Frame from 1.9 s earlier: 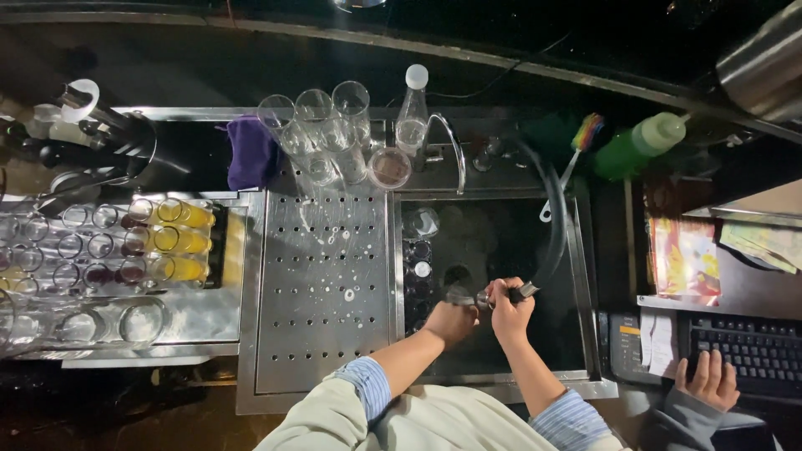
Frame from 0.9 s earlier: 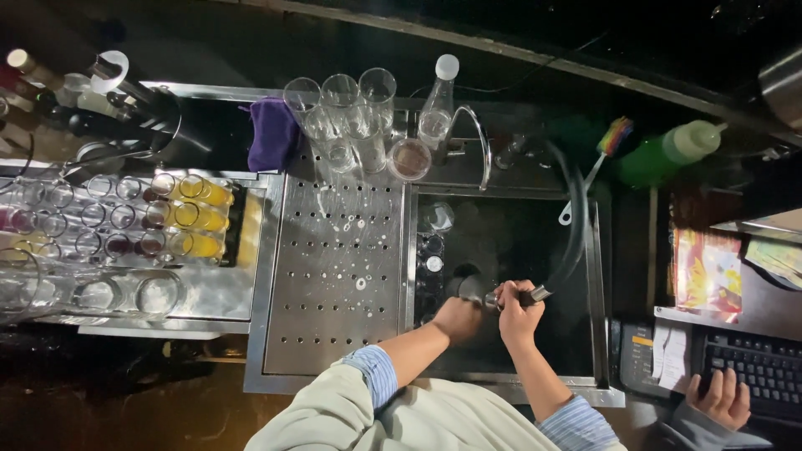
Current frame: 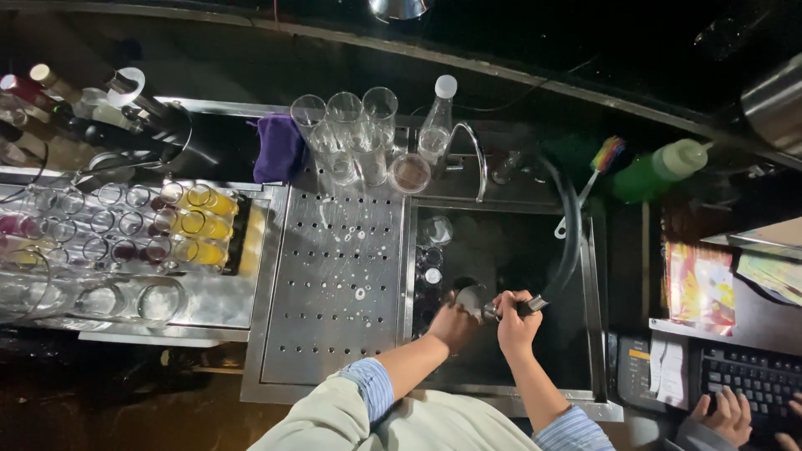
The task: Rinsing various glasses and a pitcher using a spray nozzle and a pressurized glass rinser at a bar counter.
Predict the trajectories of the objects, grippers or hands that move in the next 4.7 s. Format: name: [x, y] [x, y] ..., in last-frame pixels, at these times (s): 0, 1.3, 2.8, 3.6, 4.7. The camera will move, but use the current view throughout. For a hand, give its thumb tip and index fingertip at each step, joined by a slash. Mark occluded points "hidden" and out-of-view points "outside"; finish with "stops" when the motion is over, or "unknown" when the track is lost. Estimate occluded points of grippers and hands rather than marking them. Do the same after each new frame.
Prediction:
clear glass pitcher: [469, 306] [477, 323] [467, 282] [501, 330] [475, 310]
chrome spray nozzle with black hose: [504, 309] [501, 311] [521, 308] [560, 297] [529, 304]
left hand: [474, 320]/[471, 327] [472, 312]/[479, 302] [483, 301]/[473, 306] [480, 260]/[481, 270] [482, 314]/[486, 316]
right hand: [506, 292]/[505, 305] [505, 294]/[500, 309] [564, 282]/[527, 260] [597, 274]/[570, 254] [567, 184]/[553, 183]

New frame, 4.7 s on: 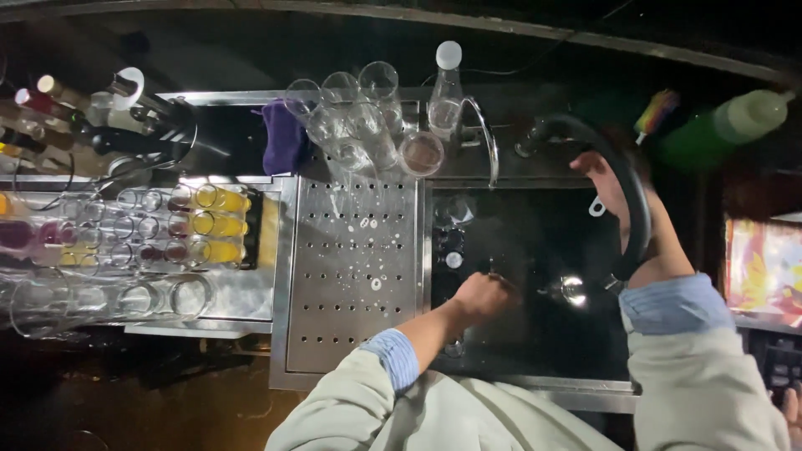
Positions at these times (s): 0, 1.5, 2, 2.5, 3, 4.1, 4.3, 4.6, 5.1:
chrome spray nozzle with black hose: [583, 289] [583, 289] [583, 289] [525, 294] [522, 293] [529, 296] stops
left hand: [506, 299]/[512, 300] [494, 305]/[497, 302] [499, 304]/[505, 267] [506, 308]/[500, 293] [507, 311]/[503, 303] [508, 308]/[504, 305] [511, 305]/[511, 297] [507, 314]/[515, 308] [506, 304]/[512, 295]
right hand: [600, 152]/[583, 152] [563, 159]/[555, 162] [618, 261]/[556, 247] [535, 269]/[532, 290] [534, 269]/[530, 286] [539, 269]/[538, 287] [539, 270]/[539, 288] [540, 269]/[541, 288] [543, 271]/[543, 294]

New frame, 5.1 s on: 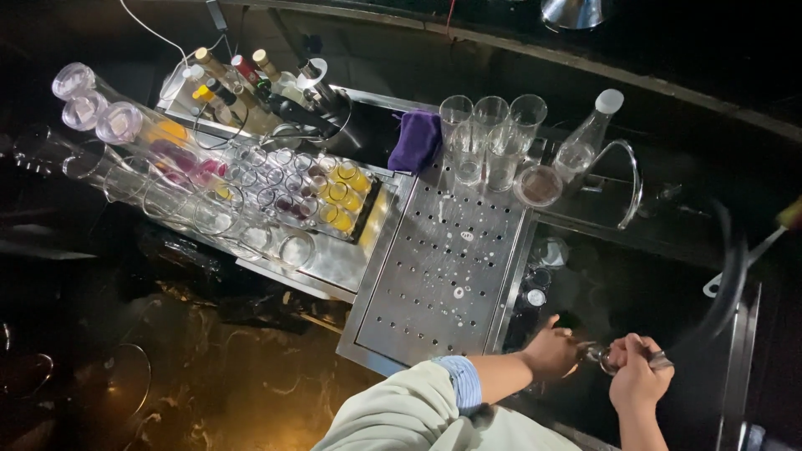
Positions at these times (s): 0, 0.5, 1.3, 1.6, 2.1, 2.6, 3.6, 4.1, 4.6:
left hand: [576, 360]/[584, 353] [585, 370]/[602, 334] [565, 360]/[581, 355] [568, 353]/[580, 351] [574, 353]/[587, 356] [576, 362]/[590, 346] [569, 373]/[574, 368] [568, 363]/[583, 357] [569, 363]/[578, 366]

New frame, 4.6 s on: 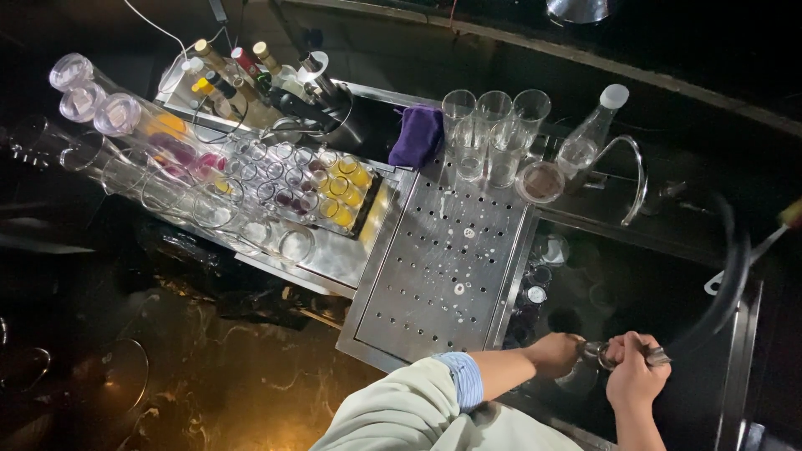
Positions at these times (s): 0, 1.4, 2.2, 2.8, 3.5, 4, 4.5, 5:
left hand: [568, 360]/[577, 364] [565, 364]/[571, 359] [561, 349]/[563, 343] [568, 360]/[582, 358] [572, 355]/[593, 349] [570, 346]/[581, 349] stops

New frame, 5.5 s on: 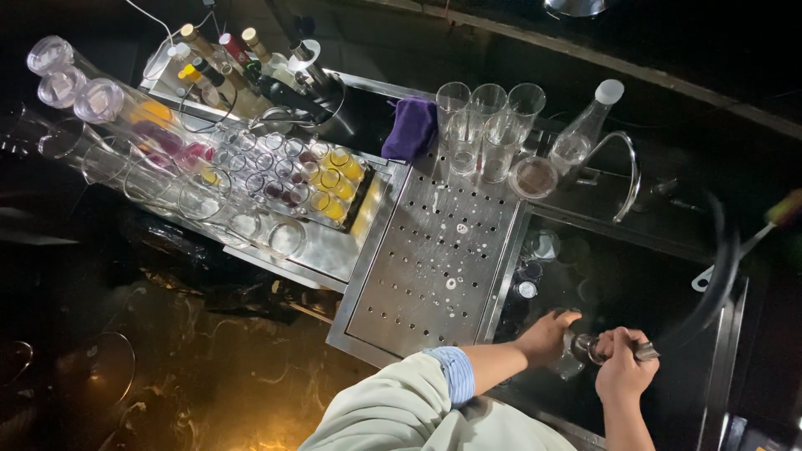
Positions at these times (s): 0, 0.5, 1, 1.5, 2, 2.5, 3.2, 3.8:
left hand: [569, 341]/[578, 322] [564, 343]/[573, 344] [566, 344]/[578, 327] [565, 391]/[549, 371] [546, 370]/[539, 364] [549, 367]/[536, 367] [547, 369]/[539, 370] [549, 359]/[556, 356]
right hand: [617, 330]/[618, 344] [616, 330]/[618, 345] [617, 329]/[617, 345] [614, 330]/[611, 344] [618, 328]/[611, 345] [618, 330]/[611, 345] [617, 332]/[609, 344] [723, 257]/[710, 234]

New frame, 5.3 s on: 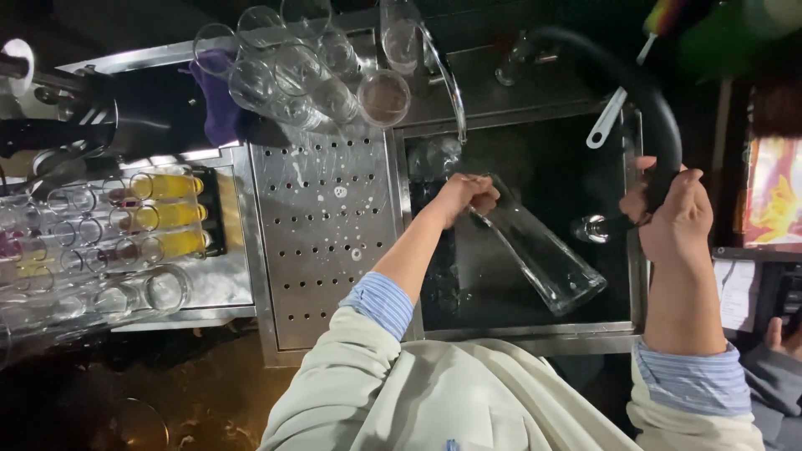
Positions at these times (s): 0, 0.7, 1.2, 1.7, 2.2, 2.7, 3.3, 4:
clear glass pitcher: [536, 251] [561, 254] [560, 274] [549, 270] [568, 267] [560, 246] [509, 211] [328, 333]
left hand: [492, 180]/[498, 197] [494, 180]/[498, 195] [477, 180]/[484, 199] [456, 176]/[465, 195] [472, 188]/[475, 210] [462, 184]/[466, 200] [494, 261]/[430, 199] [366, 367]/[289, 304]
right hand: [698, 178]/[640, 167] [696, 181]/[634, 172] [691, 181]/[628, 173] [668, 327]/[642, 267] [653, 329]/[656, 279] [667, 291]/[626, 259] [567, 247]/[521, 225] [485, 253]/[461, 231]

